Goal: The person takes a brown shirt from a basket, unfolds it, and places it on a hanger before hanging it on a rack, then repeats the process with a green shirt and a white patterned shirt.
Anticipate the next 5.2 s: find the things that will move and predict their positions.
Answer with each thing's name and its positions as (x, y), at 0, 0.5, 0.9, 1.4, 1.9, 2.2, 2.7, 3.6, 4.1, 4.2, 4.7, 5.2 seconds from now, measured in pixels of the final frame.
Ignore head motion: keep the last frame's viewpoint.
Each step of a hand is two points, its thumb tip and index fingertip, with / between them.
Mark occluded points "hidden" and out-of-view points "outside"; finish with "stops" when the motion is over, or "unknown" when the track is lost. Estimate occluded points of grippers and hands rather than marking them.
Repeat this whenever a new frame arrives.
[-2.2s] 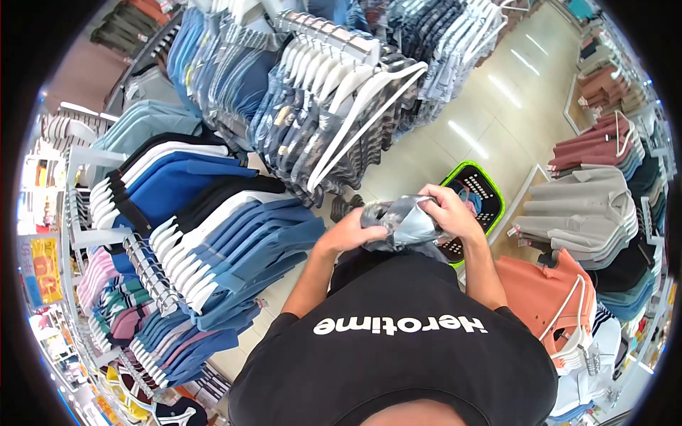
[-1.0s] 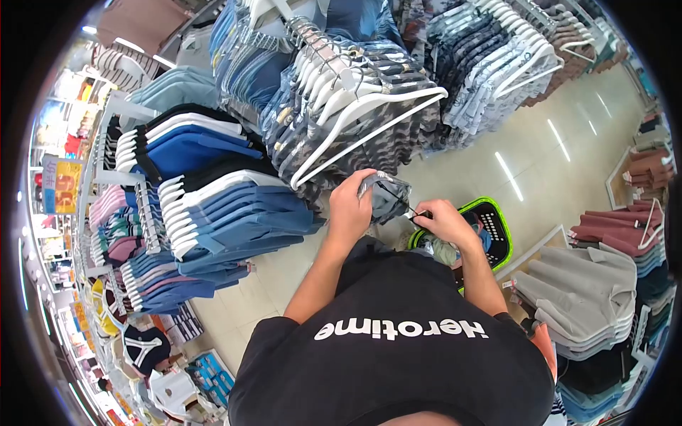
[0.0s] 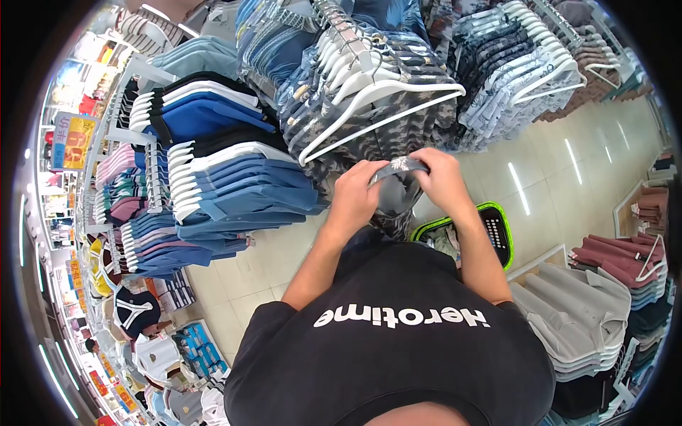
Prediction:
gray-brown patterned shirt: (396, 192) (393, 178) (386, 174) (386, 184) (375, 184) (384, 190) (391, 192) (394, 186) (397, 188) (406, 192) (383, 193) (404, 201)
left hand: (380, 180)/(386, 163) (350, 180)/(359, 158) (351, 178)/(351, 176) (358, 180)/(351, 175) (411, 209)/(407, 196) (392, 184)/(400, 176) (392, 194)/(400, 179) (397, 205)/(402, 179) (393, 195)/(400, 177) (404, 220)/(412, 185) (387, 177)/(393, 176) (397, 220)/(396, 198)
right hand: (413, 174)/(409, 159) (434, 151)/(428, 142) (425, 148)/(418, 141) (402, 156)/(398, 147) (387, 165)/(381, 156) (407, 176)/(402, 158) (409, 167)/(408, 170) (417, 172)/(408, 170) (413, 180)/(407, 178) (415, 171)/(408, 174) (401, 197)/(397, 191) (410, 165)/(406, 172)

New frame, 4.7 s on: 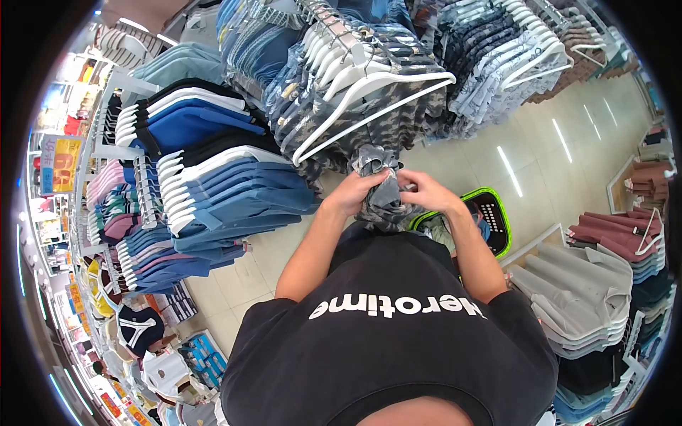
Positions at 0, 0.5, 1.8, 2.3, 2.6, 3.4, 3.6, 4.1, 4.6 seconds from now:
gray-brown patterned shirt: (382, 186) (403, 194) (384, 196) (344, 207) (337, 204) (405, 194) (403, 195) (419, 191) (428, 185)
white plastic hanger: (364, 84) (364, 84) (364, 84) (390, 90) (446, 111) (399, 170) (396, 170) (374, 172) (389, 166)
left hand: (385, 170)/(391, 169) (398, 213)/(394, 191) (376, 198)/(384, 189) (339, 199)/(348, 196) (328, 194)/(338, 186) (396, 205)/(395, 199) (378, 184)/(374, 178) (374, 185)/(367, 186) (382, 178)/(374, 170)
right hand: (400, 189)/(395, 183) (407, 157)/(404, 164) (382, 151)/(375, 129) (395, 85)/(382, 85) (446, 109)/(439, 108) (392, 187)/(389, 172) (394, 184)/(395, 174) (432, 174)/(435, 157) (427, 190)/(429, 176)

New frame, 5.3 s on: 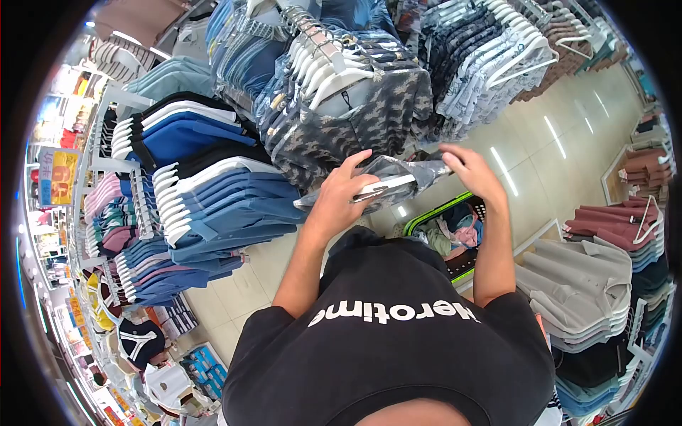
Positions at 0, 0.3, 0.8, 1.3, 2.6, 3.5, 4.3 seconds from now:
gray-brown patterned shirt: (400, 181) (393, 183) (399, 177) (384, 192) (373, 153) stops
white plastic hanger: (382, 186) (373, 182) (354, 159) (377, 167) (358, 88) (350, 94) (350, 91)
left hand: (376, 193)/(375, 181) (366, 191)/(360, 180) (354, 171)/(347, 161) (370, 182)/(369, 165) (287, 155)/(285, 149) (322, 124)/(314, 117) (308, 180)/(306, 180)
right hand: (449, 155)/(447, 147) (438, 173)/(441, 177) (463, 173)/(462, 172) (428, 175)/(424, 157) (407, 99)/(407, 89) (390, 94)/(394, 81) (432, 127)/(434, 120)

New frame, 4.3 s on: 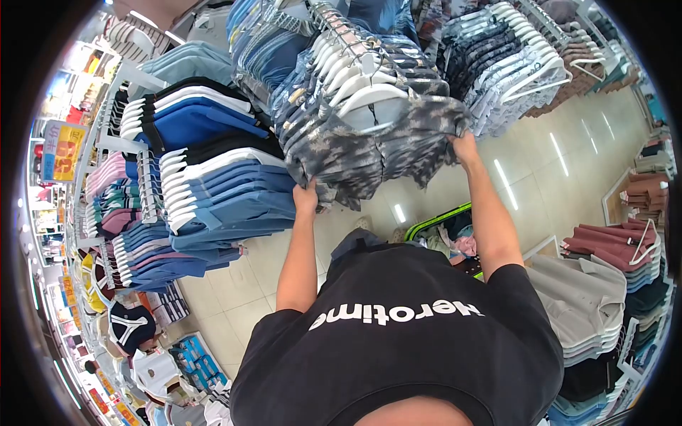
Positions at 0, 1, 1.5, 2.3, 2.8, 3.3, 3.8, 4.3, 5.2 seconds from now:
gray-brown patterned shirt: (382, 151) (366, 126) stops
black basket with green rim: (450, 240) (450, 240) (450, 240) (450, 240) (450, 240) (455, 243) (461, 254) (465, 254) (472, 266)
light green shirt: (436, 248) (436, 248) (436, 248) (436, 248) (436, 248) (436, 248) (436, 248) (439, 259) (469, 270)
left hand: (318, 177)/(315, 177) (392, 212)/(391, 210) (401, 229)/(401, 229) (438, 242)/(434, 240) (450, 230)/(446, 226) (452, 218)/(452, 212) (459, 236)/(459, 229) (460, 236)/(460, 228) (476, 273)/(478, 277)
right hand: (444, 136)/(447, 129) (439, 246)/(437, 247) (396, 304)/(393, 303) (429, 315)/(426, 312) (433, 303)/(431, 304) (451, 289)/(450, 292) (456, 297)/(455, 303) (447, 266)/(447, 270) (462, 293)/(466, 290)

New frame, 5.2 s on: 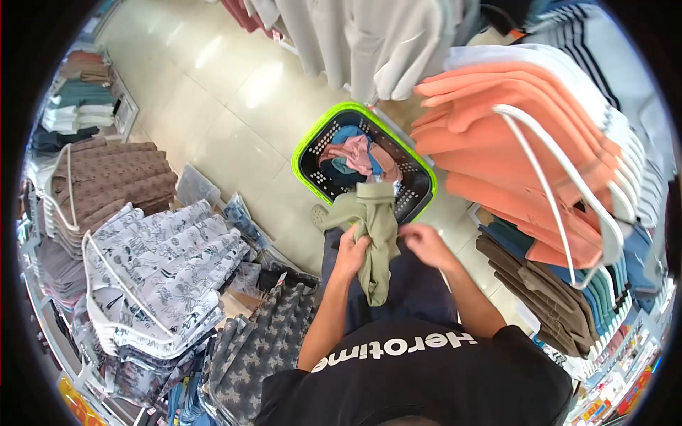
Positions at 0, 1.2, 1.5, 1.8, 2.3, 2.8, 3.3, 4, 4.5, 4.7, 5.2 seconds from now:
light green shirt: (370, 229) (501, 311) (499, 302) (510, 299) (517, 315) (523, 305) (508, 299) (502, 328) (500, 329) (486, 313) (485, 313)
left hand: (369, 237)/(374, 224) (433, 270)/(447, 252) (454, 292)/(469, 270) (454, 309)/(467, 290) (479, 310)/(473, 296) (454, 289)/(446, 279) (489, 292)/(486, 275) (503, 318)/(513, 288) (496, 311)/(503, 278) (494, 298)/(506, 274) (493, 307)/(499, 279)
right hand: (404, 245)/(399, 233) (542, 298)/(545, 289) (531, 276)/(529, 263) (543, 268)/(541, 256) (564, 272)/(559, 268) (572, 273)/(565, 267) (536, 307)/(539, 290) (528, 286)/(518, 281) (528, 292)/(519, 288) (493, 287)/(488, 277) (494, 293)/(490, 278)

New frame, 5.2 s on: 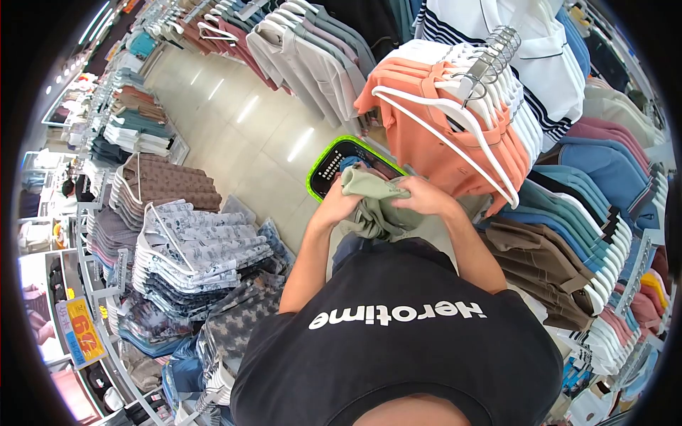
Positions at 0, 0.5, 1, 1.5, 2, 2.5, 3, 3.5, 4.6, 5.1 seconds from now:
light green shirt: (377, 202) (381, 195) (377, 190) (379, 195) (391, 199) (384, 197) (368, 194) (364, 191) (366, 179) (400, 186)
white plastic hanger: (457, 110) (457, 110) (457, 110) (457, 110) (457, 110) (457, 110) (457, 111) (446, 130) (408, 198) (374, 183)
left hand: (377, 192)/(379, 175) (379, 200)/(381, 183) (364, 174)/(373, 167) (376, 180)/(383, 173) (385, 197)/(389, 183) (390, 205)/(400, 192) (365, 181)/(364, 190) (350, 177)/(350, 190) (363, 170)/(370, 165) (367, 178)/(367, 173)
right hand: (394, 198)/(390, 190) (405, 190)/(399, 186) (400, 171)/(401, 166) (400, 182)/(391, 182) (404, 161)/(397, 162) (397, 163)/(392, 156) (472, 136)/(477, 124) (466, 144)/(466, 134) (399, 198)/(399, 192) (404, 179)/(396, 167)

